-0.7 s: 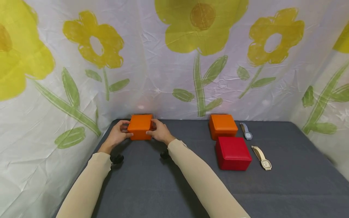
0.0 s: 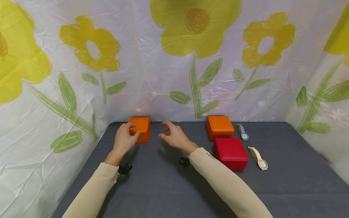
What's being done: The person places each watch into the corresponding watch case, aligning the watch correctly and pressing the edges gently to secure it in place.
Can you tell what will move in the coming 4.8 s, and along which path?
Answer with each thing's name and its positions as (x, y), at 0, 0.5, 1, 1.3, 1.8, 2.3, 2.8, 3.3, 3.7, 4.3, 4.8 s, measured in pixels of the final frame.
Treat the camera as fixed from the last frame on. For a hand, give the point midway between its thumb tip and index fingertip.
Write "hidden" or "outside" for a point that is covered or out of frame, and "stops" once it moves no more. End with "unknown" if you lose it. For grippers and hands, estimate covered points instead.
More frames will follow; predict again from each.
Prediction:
red watch box: (231, 154) (231, 154) (231, 154) (231, 154) (231, 154) (231, 154) (233, 153) (233, 153) (229, 154) (217, 154) (206, 152)
left hand: (136, 129) (164, 138) (188, 144) (199, 147) (211, 152) (217, 155) (219, 154) (218, 153) (215, 154) (203, 153) (192, 151)
right hand: (157, 129) (173, 135) (195, 138) (208, 139) (227, 146) (237, 150) (238, 153) (235, 155) (232, 155) (220, 154) (209, 153)

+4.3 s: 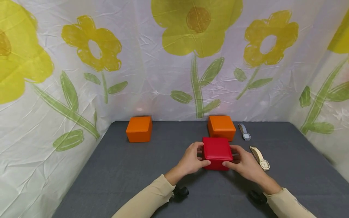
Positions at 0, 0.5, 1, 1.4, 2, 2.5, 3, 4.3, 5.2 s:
red watch box: (217, 153) (206, 152) (195, 151) (189, 151) (186, 151) stops
left hand: (204, 152) (193, 151) (182, 150) (177, 150) (173, 150) stops
right hand: (222, 154) (210, 153) (199, 152) (194, 151) (190, 151) (191, 152) (191, 148) (190, 154) (190, 150)

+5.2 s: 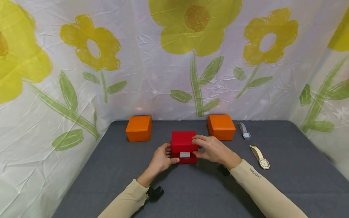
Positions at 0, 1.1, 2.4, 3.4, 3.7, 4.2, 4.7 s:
red watch box: (184, 148) (184, 144) (184, 142) stops
left hand: (173, 152) (174, 152) (174, 152) (174, 146) (177, 147) (180, 147) (183, 149)
right hand: (190, 150) (188, 124) (187, 119) (204, 133) (212, 138) (228, 144) (241, 149)

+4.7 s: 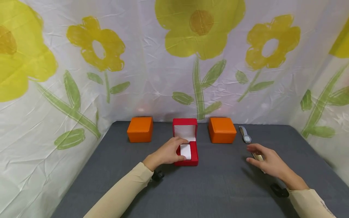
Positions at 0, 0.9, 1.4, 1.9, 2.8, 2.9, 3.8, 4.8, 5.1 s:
cream strap watch: (260, 159) (260, 159) (259, 160) (261, 160) (251, 155) (248, 155) (213, 147) (195, 141) (194, 140)
white watch cushion: (186, 151) (186, 152) (185, 151) (186, 151) (186, 148) (186, 148) (190, 147) (187, 145) (186, 144)
left hand: (184, 150) (182, 151) (182, 151) (182, 151) (182, 147) (182, 147) (186, 145) (182, 143) (182, 141)
right hand: (242, 152) (250, 156) (251, 160) (253, 162) (247, 156) (245, 155) (211, 148) (191, 144) (189, 144)

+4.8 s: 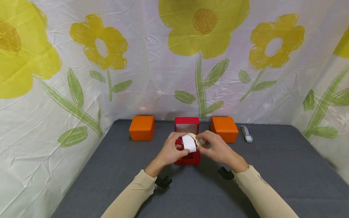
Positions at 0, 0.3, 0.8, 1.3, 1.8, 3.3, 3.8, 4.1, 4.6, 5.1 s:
cream strap watch: (197, 140) (196, 139) (195, 140) (193, 138) (194, 138) (194, 146) (194, 146) (193, 146) stops

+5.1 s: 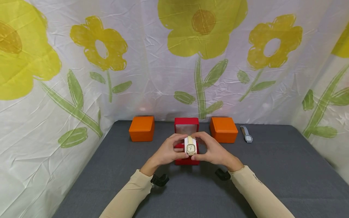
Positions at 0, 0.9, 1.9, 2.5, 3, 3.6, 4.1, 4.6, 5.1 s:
right hand: (188, 146) (187, 147) (189, 144) (188, 146) (187, 146) (187, 149) (187, 150) (187, 148) (193, 131)

